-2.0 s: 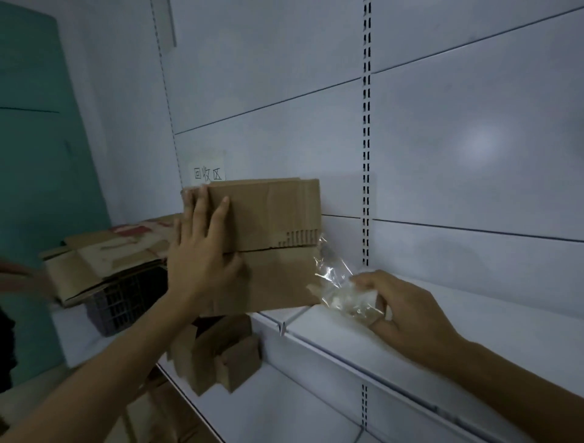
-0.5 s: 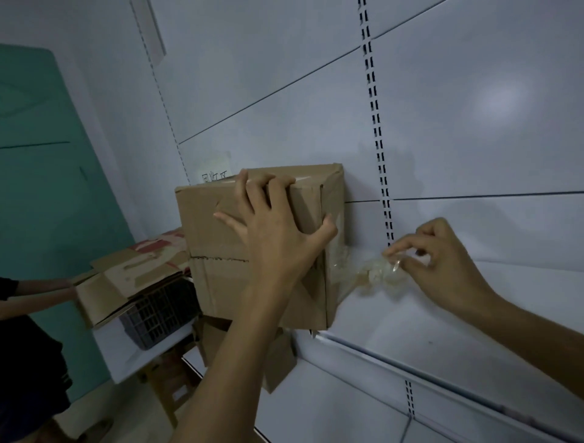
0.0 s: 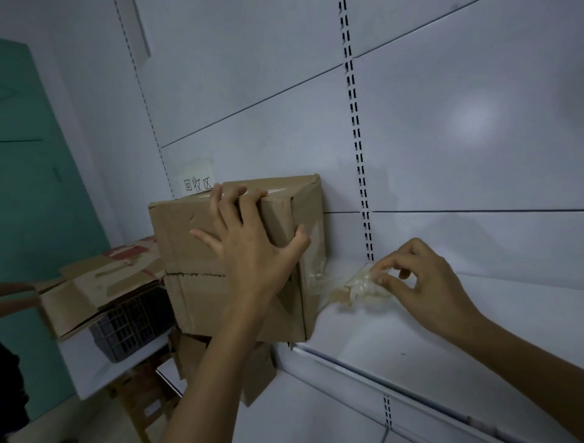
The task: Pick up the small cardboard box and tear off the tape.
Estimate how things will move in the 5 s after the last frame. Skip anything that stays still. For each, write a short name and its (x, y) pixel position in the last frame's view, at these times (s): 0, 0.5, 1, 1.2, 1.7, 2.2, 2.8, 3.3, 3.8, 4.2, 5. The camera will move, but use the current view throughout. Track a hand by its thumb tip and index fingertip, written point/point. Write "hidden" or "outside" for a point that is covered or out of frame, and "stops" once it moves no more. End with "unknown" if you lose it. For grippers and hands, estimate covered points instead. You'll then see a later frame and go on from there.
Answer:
long crumpled strip of clear tape: (354, 286) (363, 280) (324, 286) (308, 266) (328, 265) (317, 279) (333, 279) (332, 282) (385, 243) (407, 230) outside
left hand: (302, 223)/(266, 193) (316, 225)/(282, 193) (304, 222)/(272, 193) (292, 220)/(257, 193) (293, 221)/(260, 191) (291, 219)/(257, 190) (291, 219)/(255, 189) (292, 220)/(255, 188) (288, 221)/(254, 192) (287, 217)/(252, 185) outside
right hand: (372, 279)/(370, 274) (378, 265)/(377, 268) (311, 283)/(312, 222) (294, 269)/(295, 243) (337, 261)/(332, 262) (313, 278)/(302, 272) (311, 280)/(309, 278) (311, 280)/(313, 282) (386, 233)/(392, 242) (423, 234)/(428, 225) outside

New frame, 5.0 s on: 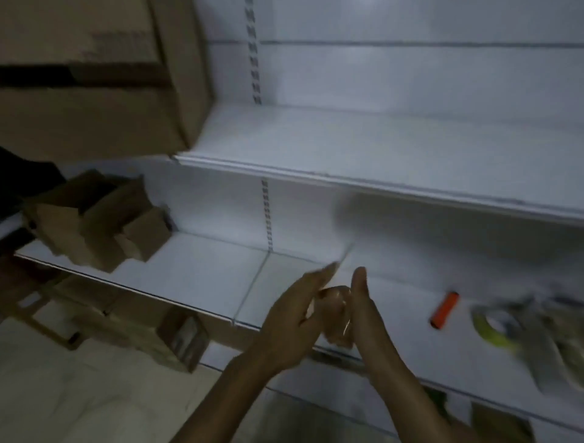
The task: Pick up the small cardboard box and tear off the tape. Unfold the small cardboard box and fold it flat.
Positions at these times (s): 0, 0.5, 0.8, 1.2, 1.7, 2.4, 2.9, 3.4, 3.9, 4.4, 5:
larger brown cardboard box with shipping label: (100, 78) (100, 78) (100, 78) (100, 78) (100, 78) (100, 78) (100, 78) (100, 78) (100, 78) (95, 68) (112, 92)
long crumpled strip of clear tape: (334, 311) (323, 351) (352, 379) (505, 356) outside outside hidden hidden hidden hidden hidden
left hand: (347, 294)/(342, 259) (345, 342)/(350, 330) (352, 349)/(373, 359) (455, 339)/(483, 356) (533, 364)/(547, 371) (519, 360)/(536, 368) (330, 344)/(342, 330) outside outside outside outside
right hand: (345, 269)/(315, 301) (405, 377)/(405, 370) (344, 385)/(358, 363) (513, 353)/(499, 343) outside outside (424, 349)/(403, 328) (139, 242)/(145, 205) (49, 133)/(46, 86) outside/(31, 130) (7, 135)/(18, 83)

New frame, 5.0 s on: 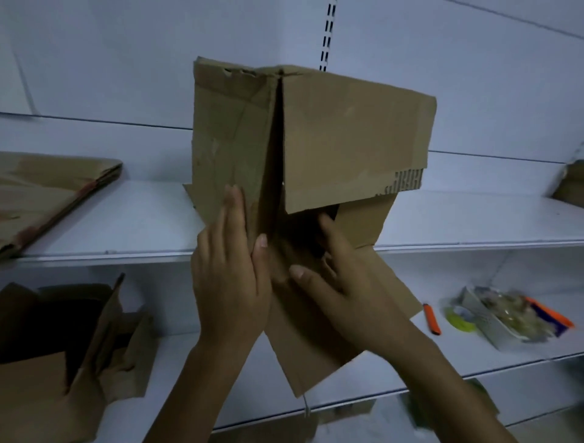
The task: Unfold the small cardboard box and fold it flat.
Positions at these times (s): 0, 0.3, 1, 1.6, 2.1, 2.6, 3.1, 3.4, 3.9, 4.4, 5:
larger brown cardboard box with shipping label: (306, 201) (342, 203) (358, 204) (344, 175) (426, 176) (412, 203) (396, 223) (376, 246) (363, 278) (360, 296) (276, 263)
left hand: (263, 232)/(234, 189) (281, 227)/(260, 193) (269, 200)/(254, 155) (335, 220)/(301, 205) (397, 240)/(401, 216) (445, 259)/(432, 210) (433, 255)/(419, 200) (386, 328)/(360, 254) (355, 332)/(351, 296) (325, 313)/(271, 256) (25, 255)/outside
right hand: (289, 266)/(306, 209) (317, 262)/(358, 204) (390, 216)/(443, 172) (447, 61)/(435, 48) (545, 138)/(549, 129) (545, 244)/(532, 234) (516, 270)/(528, 236) (498, 291)/(472, 266) (491, 251)/(448, 259) (450, 302)/(454, 292) (421, 207)/(372, 200)

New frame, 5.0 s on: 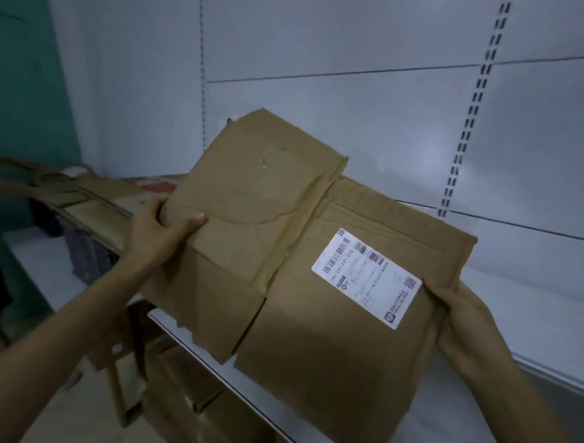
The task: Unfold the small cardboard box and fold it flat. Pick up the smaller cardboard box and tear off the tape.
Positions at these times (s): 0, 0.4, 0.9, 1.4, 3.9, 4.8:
larger brown cardboard box with shipping label: (301, 269) (225, 226) (177, 178) (177, 190) hidden hidden
smaller brown cardboard box with torn flaps: hidden hidden hidden hidden (248, 315) (402, 442)
left hand: (203, 213)/(177, 194) (143, 130)/(132, 129) (168, 162)/(169, 165) (186, 201)/(187, 193) (205, 341)/(215, 334) outside
right hand: (423, 269)/(418, 262) (301, 249)/(300, 230) (226, 188)/(226, 189) (225, 197)/(243, 187) (250, 330)/(257, 330) outside

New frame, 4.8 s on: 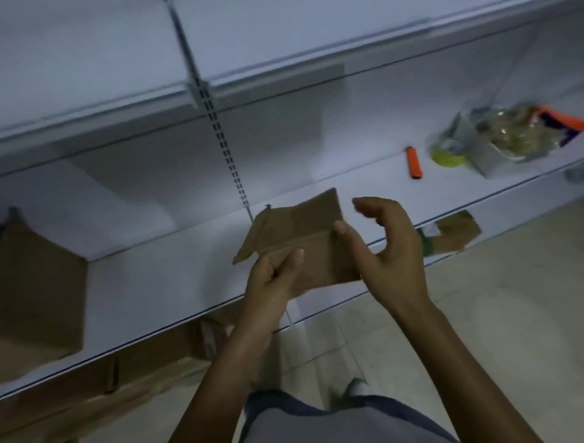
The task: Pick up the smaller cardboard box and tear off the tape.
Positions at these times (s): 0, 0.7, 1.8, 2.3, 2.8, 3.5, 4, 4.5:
smaller brown cardboard box with torn flaps: (299, 245) (420, 208) (425, 127) (543, 122) outside outside outside outside
short strip of clear tape: hidden (467, 197) hidden hidden hidden hidden outside outside
left hand: (307, 251)/(305, 245) (417, 219)/(415, 210) (442, 131)/(432, 121) (583, 110)/(578, 176) outside outside outside outside
right hand: (337, 225)/(352, 197) (462, 206)/(457, 199) (453, 111)/(445, 111) (552, 101)/(523, 96) outside outside/(551, 108) outside outside

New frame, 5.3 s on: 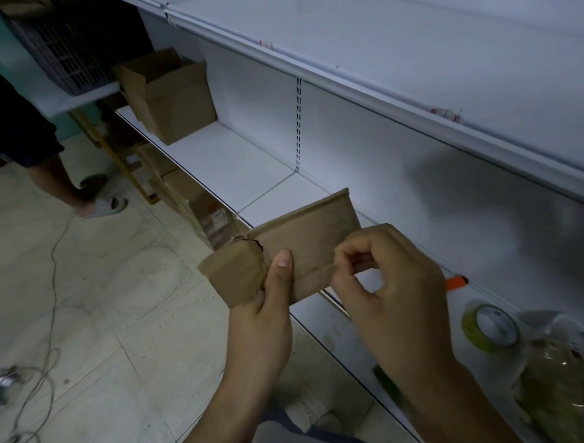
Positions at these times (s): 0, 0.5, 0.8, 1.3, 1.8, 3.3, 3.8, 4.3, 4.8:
smaller brown cardboard box with torn flaps: (292, 248) (268, 223) (279, 242) (275, 256) (290, 262) (340, 301) (341, 308) (378, 302) (392, 303)
short strip of clear tape: (338, 260) (320, 231) (347, 241) (364, 246) (357, 249) (393, 294) (432, 309) (415, 292) (532, 324)
left hand: (283, 255)/(283, 232) (261, 230)/(264, 227) (248, 231)/(260, 240) (248, 240)/(258, 251) (256, 236)/(267, 242) (358, 328)/(326, 273) (332, 300)/(308, 263) (372, 356)/(347, 262) (401, 355)/(361, 279)
right hand: (338, 253)/(337, 256) (334, 200)/(324, 212) (410, 208)/(379, 214) (365, 235)/(334, 235) (362, 240)/(326, 237) (436, 276)/(402, 276) (435, 280)/(424, 275) (422, 293)/(414, 291) (521, 314)/(522, 319)

